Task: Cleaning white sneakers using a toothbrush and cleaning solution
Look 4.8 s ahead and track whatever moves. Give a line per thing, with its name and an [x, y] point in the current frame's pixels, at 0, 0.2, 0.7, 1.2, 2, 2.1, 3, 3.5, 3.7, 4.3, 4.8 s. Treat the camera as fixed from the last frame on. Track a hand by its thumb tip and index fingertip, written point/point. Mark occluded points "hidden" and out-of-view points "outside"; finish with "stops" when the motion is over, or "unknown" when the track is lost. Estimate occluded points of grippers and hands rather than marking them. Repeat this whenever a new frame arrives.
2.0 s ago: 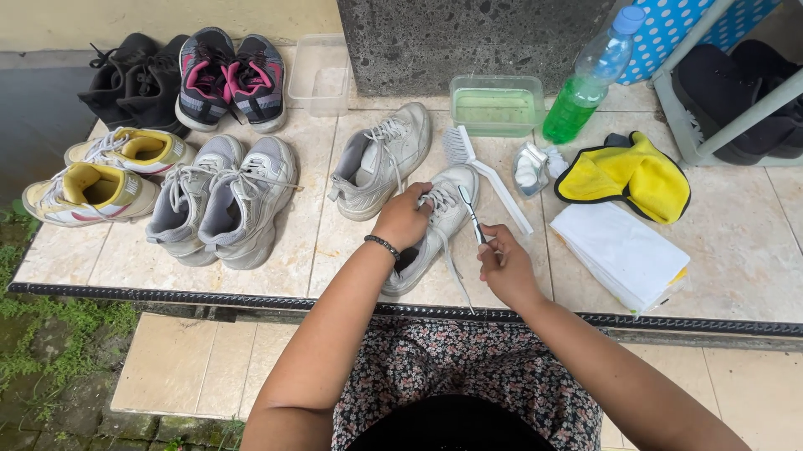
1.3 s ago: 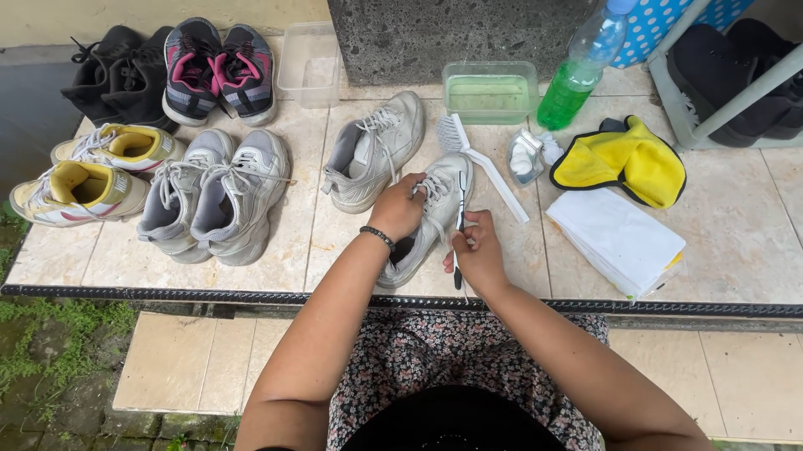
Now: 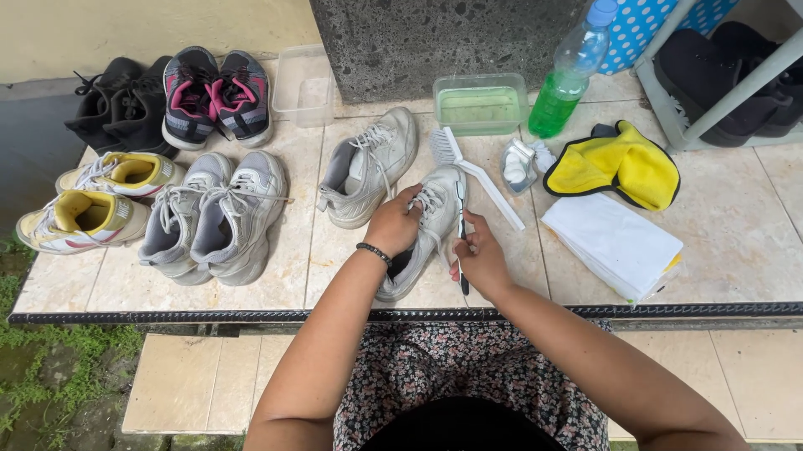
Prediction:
black and white toothbrush: [462, 234] [465, 220] [462, 237] [463, 239] [461, 206] [459, 236] [501, 222] [497, 204] [515, 224] [507, 213] [520, 218]
white lace-up sneaker: [422, 232] [422, 232] [423, 231] [421, 231] [418, 231] [419, 231] [423, 247] [428, 247] stops
left hand: [417, 203]/[419, 187] [416, 205]/[418, 188] [417, 203]/[417, 187] [417, 204]/[417, 187] [416, 204]/[417, 188] [417, 203]/[418, 188] [433, 228]/[430, 208] [445, 250]/[440, 202] stops
right hand: [460, 240]/[465, 212] [464, 226]/[469, 199] [462, 245]/[463, 217] [467, 251]/[464, 221] [462, 213]/[462, 187] [459, 249]/[461, 218] [507, 236]/[500, 208] [505, 214]/[489, 192] [525, 235]/[509, 211] [519, 225]/[503, 201] [526, 226]/[511, 201]

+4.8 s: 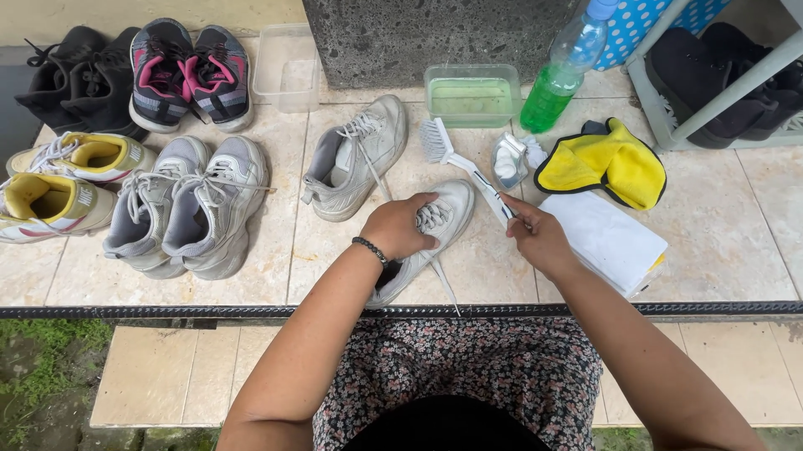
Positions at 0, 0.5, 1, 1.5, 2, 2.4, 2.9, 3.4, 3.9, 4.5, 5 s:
black and white toothbrush: [511, 214] [495, 211] [489, 186] [465, 184] [482, 170] [487, 168] [464, 179] [473, 200] [494, 183] [461, 224] [480, 200]
left hand: [434, 244]/[432, 198] [435, 243]/[433, 197] [435, 241]/[426, 201] [433, 243]/[424, 206] [433, 243]/[417, 205] [434, 245]/[417, 207] [435, 244]/[417, 208] [435, 234]/[416, 204] [444, 220]/[418, 205] [386, 171]/[395, 178] [387, 170]/[396, 178]
right hand: [517, 223]/[502, 197] [507, 223]/[488, 200] [511, 191]/[480, 181] [462, 184]/[450, 182] [486, 171]/[479, 167] [489, 168]/[483, 166] [467, 179]/[461, 178] [479, 199]/[471, 197] [499, 186]/[493, 181] [465, 225]/[459, 218] [488, 204]/[480, 199]

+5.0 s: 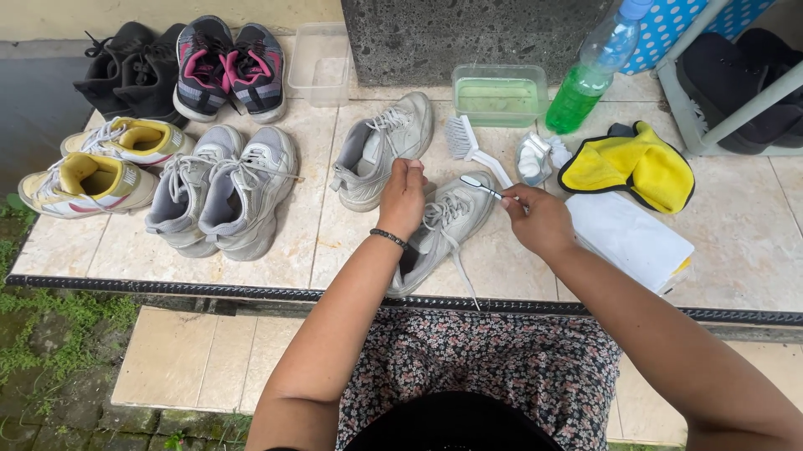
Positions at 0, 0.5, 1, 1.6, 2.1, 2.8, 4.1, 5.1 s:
black and white toothbrush: [502, 197] [476, 226] [504, 201] [486, 220] [493, 231] [463, 254] [534, 219] [535, 237]
left hand: [412, 163]/[420, 172] [414, 161]/[425, 170] [419, 161]/[427, 173] [415, 161]/[426, 174] [442, 232]/[429, 233] [426, 205]/[435, 194] [441, 226]/[428, 224] [420, 189]/[418, 182]
right hand: [509, 201]/[502, 196] [480, 227]/[474, 221] [512, 205]/[506, 200] [489, 223]/[485, 217] [502, 241]/[494, 229] [472, 267]/[464, 254] [536, 227]/[530, 217] [535, 239]/[532, 225]

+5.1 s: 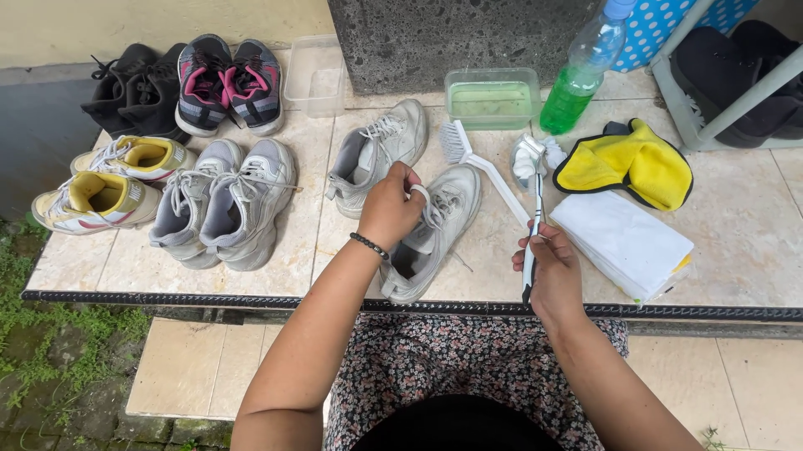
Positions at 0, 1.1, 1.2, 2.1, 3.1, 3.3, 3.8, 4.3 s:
black and white toothbrush: [533, 238] [460, 265] [460, 274] [465, 245] [460, 283] [466, 266] [516, 122] [519, 115]
left hand: [416, 193]/[415, 187] [437, 216]/[428, 200] [437, 216]/[429, 203] [446, 222]/[437, 208] [440, 217]/[429, 203] [440, 217]/[430, 203] [455, 228]/[444, 214] [455, 230]/[446, 215]
right hand: [534, 239]/[530, 226] [465, 277]/[462, 258] [463, 285]/[460, 267] [466, 261]/[465, 244] [463, 293]/[459, 277] [470, 276]/[465, 261] [516, 132]/[521, 123] [525, 120]/[516, 117]

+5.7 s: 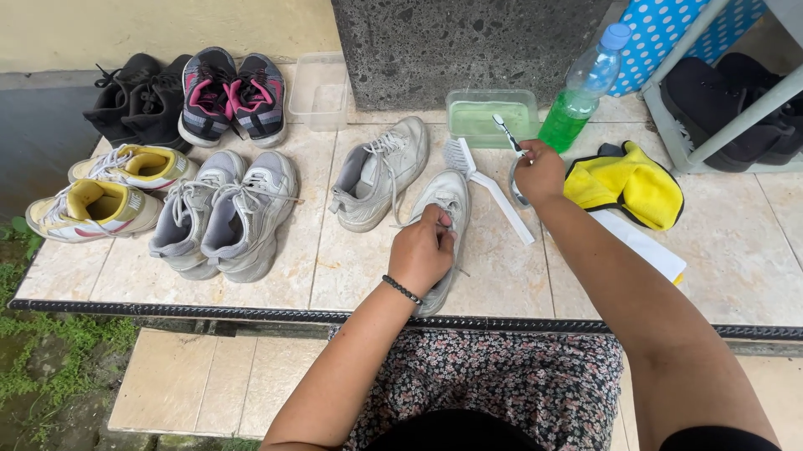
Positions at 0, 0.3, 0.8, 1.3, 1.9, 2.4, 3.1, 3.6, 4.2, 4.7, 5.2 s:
black and white toothbrush: [517, 147] [518, 140] [497, 208] [471, 278] [464, 266] [464, 288] [466, 265] [460, 283] [463, 268] [461, 280] [465, 285]
left hand: [449, 238]/[446, 227] [445, 238]/[441, 227] [442, 235]/[439, 217] [445, 233]/[436, 218] [439, 232]/[431, 220] [435, 231]/[425, 218] [441, 234]/[432, 223] [434, 231]/[423, 220] [440, 237]/[432, 226] stops
right hand: [525, 159]/[521, 147] [526, 151]/[521, 141] [505, 231]/[502, 209] [475, 307]/[475, 278] [466, 294]/[467, 265] [468, 319]/[468, 288] [468, 294]/[469, 266] [465, 315]/[464, 286] [467, 298]/[466, 269] [465, 313]/[464, 282] [466, 314]/[468, 287]

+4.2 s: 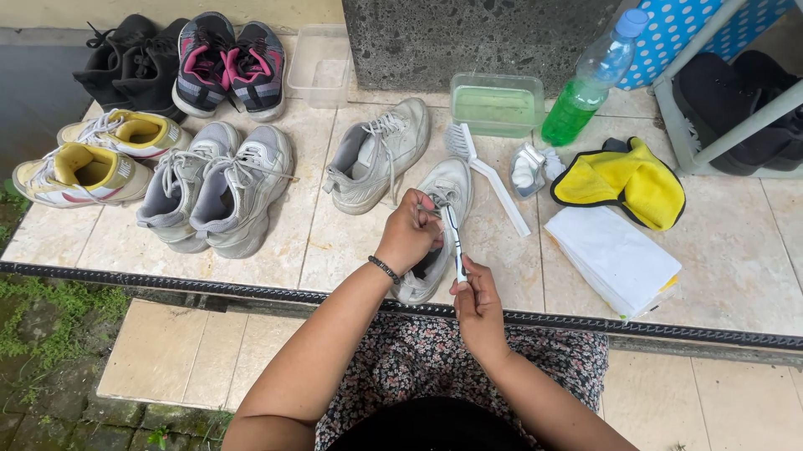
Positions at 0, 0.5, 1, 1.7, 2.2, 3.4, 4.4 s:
black and white toothbrush: [459, 257] [456, 268] [460, 274] [475, 273] [456, 264] [463, 289] [457, 251]
left hand: [438, 224]/[431, 212] [432, 222]/[425, 208] [434, 222]/[427, 211] [450, 231]/[447, 199] [433, 229]/[438, 201] [432, 232]/[444, 220] [423, 230]/[428, 232]
right hand: [462, 287]/[462, 258] [458, 302]/[460, 271] [459, 303]/[463, 276] [475, 294]/[479, 272] [455, 294]/[459, 265] [465, 313]/[464, 287] [457, 273]/[459, 249]

